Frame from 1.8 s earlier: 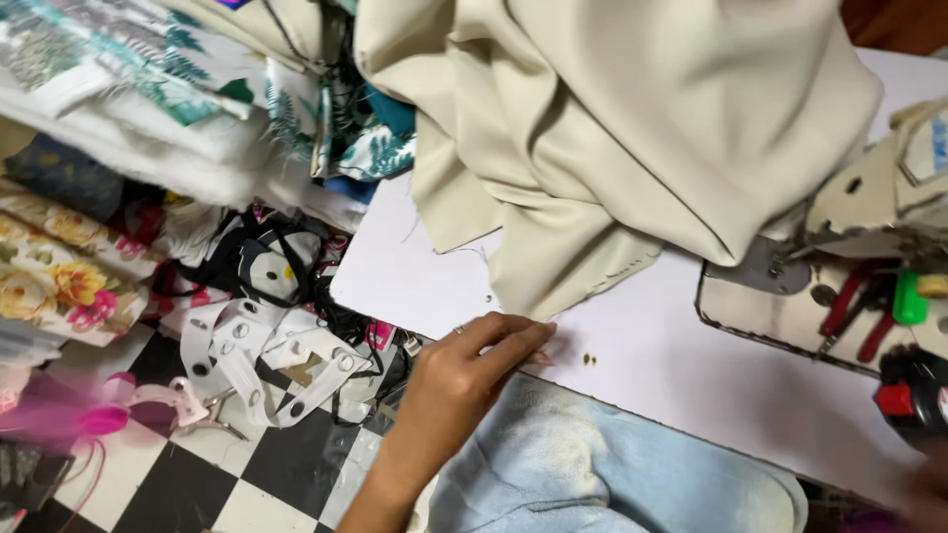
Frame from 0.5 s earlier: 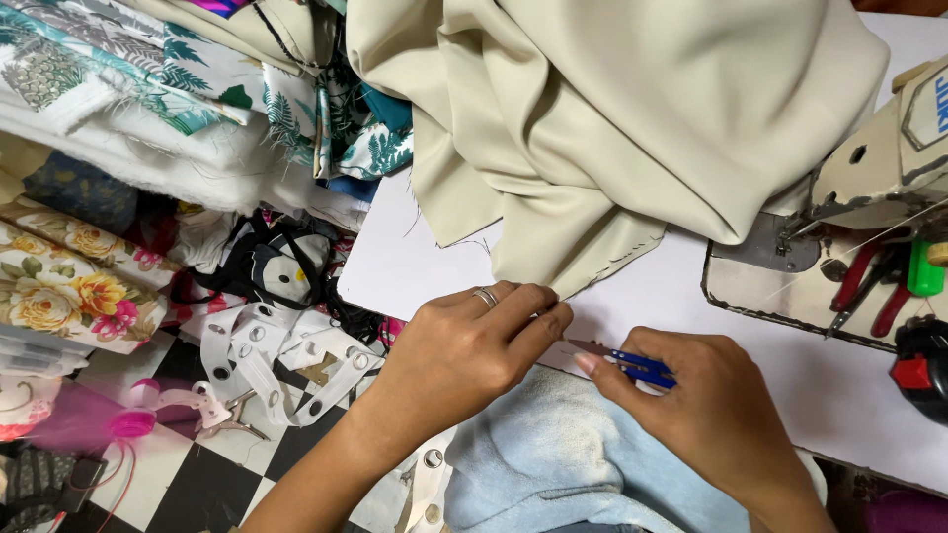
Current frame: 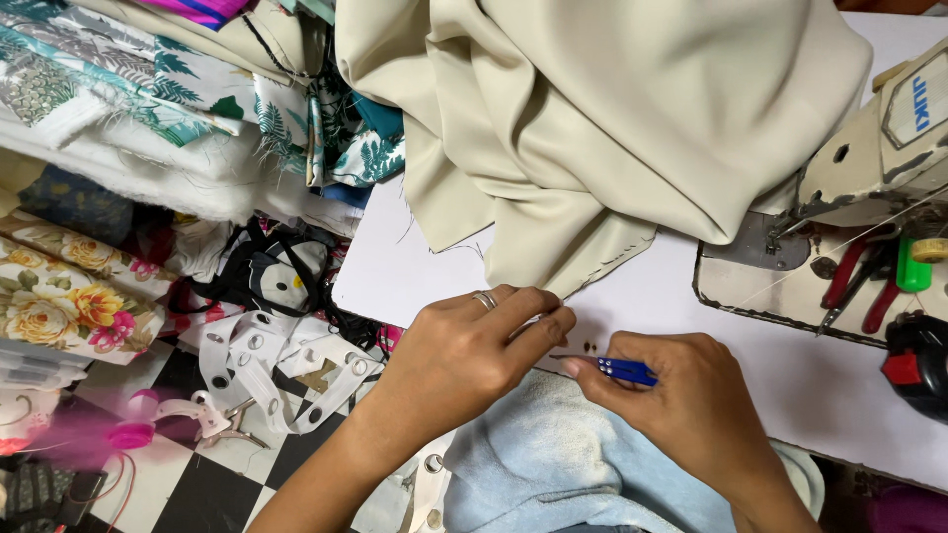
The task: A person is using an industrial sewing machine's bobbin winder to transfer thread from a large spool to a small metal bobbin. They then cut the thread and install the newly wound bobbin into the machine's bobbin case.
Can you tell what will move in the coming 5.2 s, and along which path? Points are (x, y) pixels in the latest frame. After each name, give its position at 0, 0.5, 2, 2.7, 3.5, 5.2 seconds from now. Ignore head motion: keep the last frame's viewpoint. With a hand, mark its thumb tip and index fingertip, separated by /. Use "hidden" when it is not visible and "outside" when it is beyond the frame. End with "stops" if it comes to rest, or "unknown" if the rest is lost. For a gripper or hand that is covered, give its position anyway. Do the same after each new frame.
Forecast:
blue thread snips: (610, 367) hidden outside stops
small metal bobbin with cream thread: hidden (577, 331) (685, 325) (667, 354) (700, 384) (679, 410)
dark metal bobbin case: hidden outside (699, 377) (681, 376) (698, 393) (689, 411)
left hand: (537, 314)/(558, 312) (585, 333)/(601, 325) (689, 329)/(693, 308) (677, 373)/(643, 332) (704, 401)/(653, 295) (678, 413)/(689, 407)
right hand: (574, 368)/(639, 393) outside (684, 401)/(716, 362) (699, 391)/(689, 361) (712, 380)/(680, 374) (737, 370)/(731, 387)

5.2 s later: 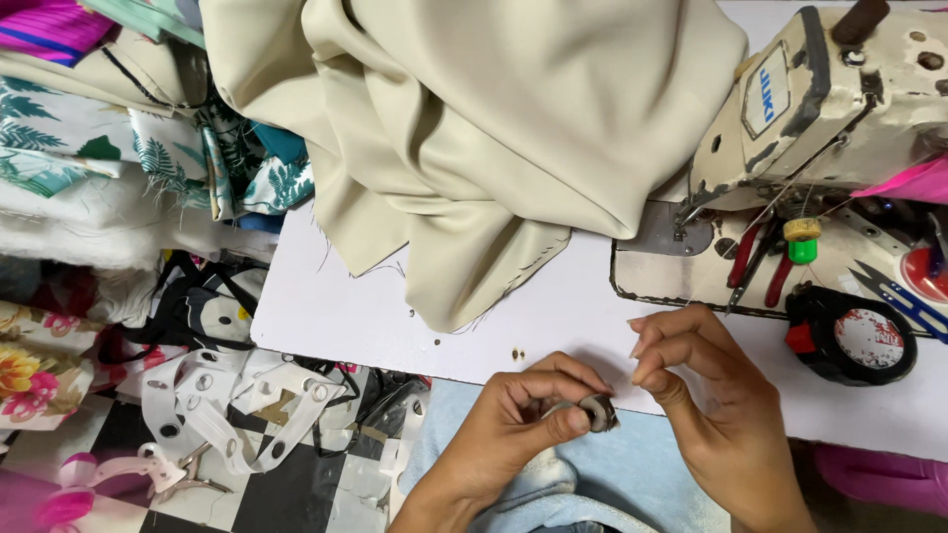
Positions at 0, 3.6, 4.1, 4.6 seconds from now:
right hand: (645, 365)/(642, 383) outside outside (848, 372)/(839, 355)

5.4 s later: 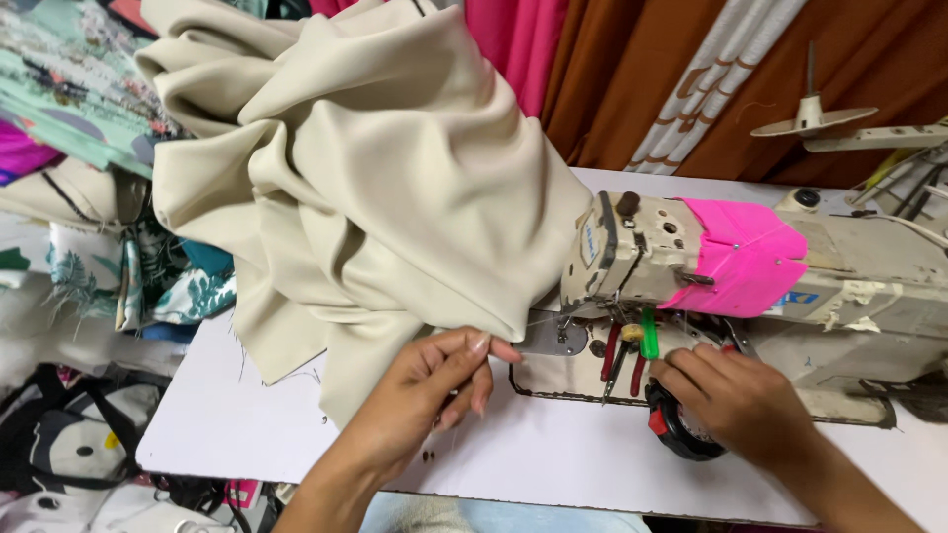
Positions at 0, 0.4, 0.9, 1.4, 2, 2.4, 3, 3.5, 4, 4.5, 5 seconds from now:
strand of cream sewing thread: (541, 329) (529, 322) (529, 323) (665, 333) (657, 335) (663, 334) (616, 350) (570, 349) (545, 344) (536, 320) (478, 329)
left hand: (488, 338)/(522, 362) (461, 315)/(505, 340) (432, 313)/(474, 330) (577, 346)/(627, 316) (593, 338)/(609, 341) (574, 330)/(592, 342) (619, 388)/(616, 383) (538, 390)/(537, 339) (503, 383)/(499, 361) (476, 348)/(473, 333) (398, 349)/(388, 353)
right hand: (663, 369)/(659, 368) (679, 336)/(689, 349) (628, 376)/(621, 367) (754, 365)/(748, 362) (702, 349)/(698, 355) (732, 355)/(731, 358) (703, 354)/(697, 350) (737, 402)/(741, 380) (593, 353)/(629, 331) (752, 494)/(726, 468) (793, 420)/(786, 395)

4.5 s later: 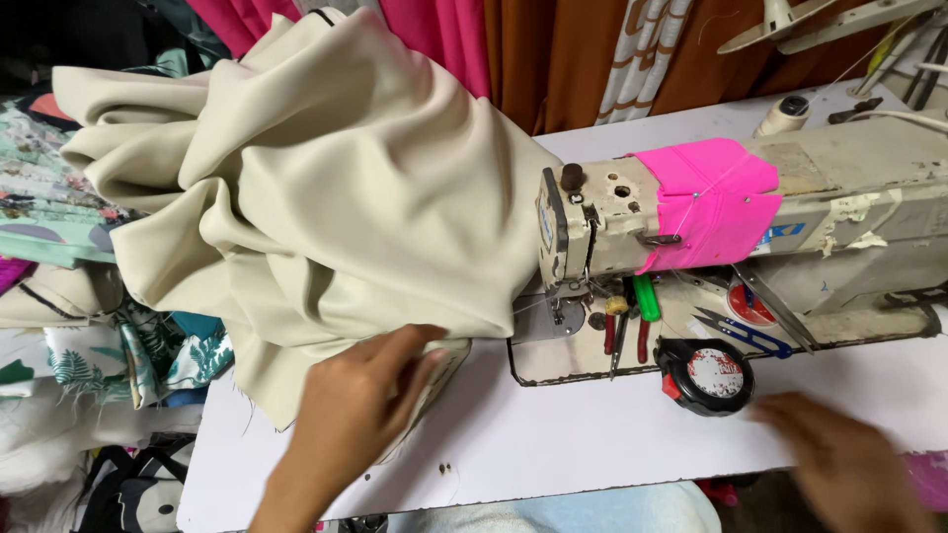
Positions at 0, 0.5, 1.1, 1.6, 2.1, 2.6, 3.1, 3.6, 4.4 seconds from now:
strand of cream sewing thread: (501, 317) (447, 338) (611, 322) (594, 303) (602, 294) (598, 290) (601, 289) (616, 285) (665, 267)
left hand: (443, 360)/(440, 344) (367, 378)/(361, 383) (555, 317)/(598, 282) (572, 295)/(562, 295) (572, 296)/(562, 296) (565, 286)/(558, 288) (569, 288)/(562, 289) (570, 283)/(570, 282) (601, 263)/(601, 287)
right hand: (787, 432)/(754, 411) (802, 356)/(793, 330) (628, 348)/(616, 342) (612, 319)/(591, 324) (615, 299)/(599, 308) (615, 299)/(598, 309) (617, 297)/(604, 317) (621, 300)/(605, 308) (692, 266)/(667, 294)

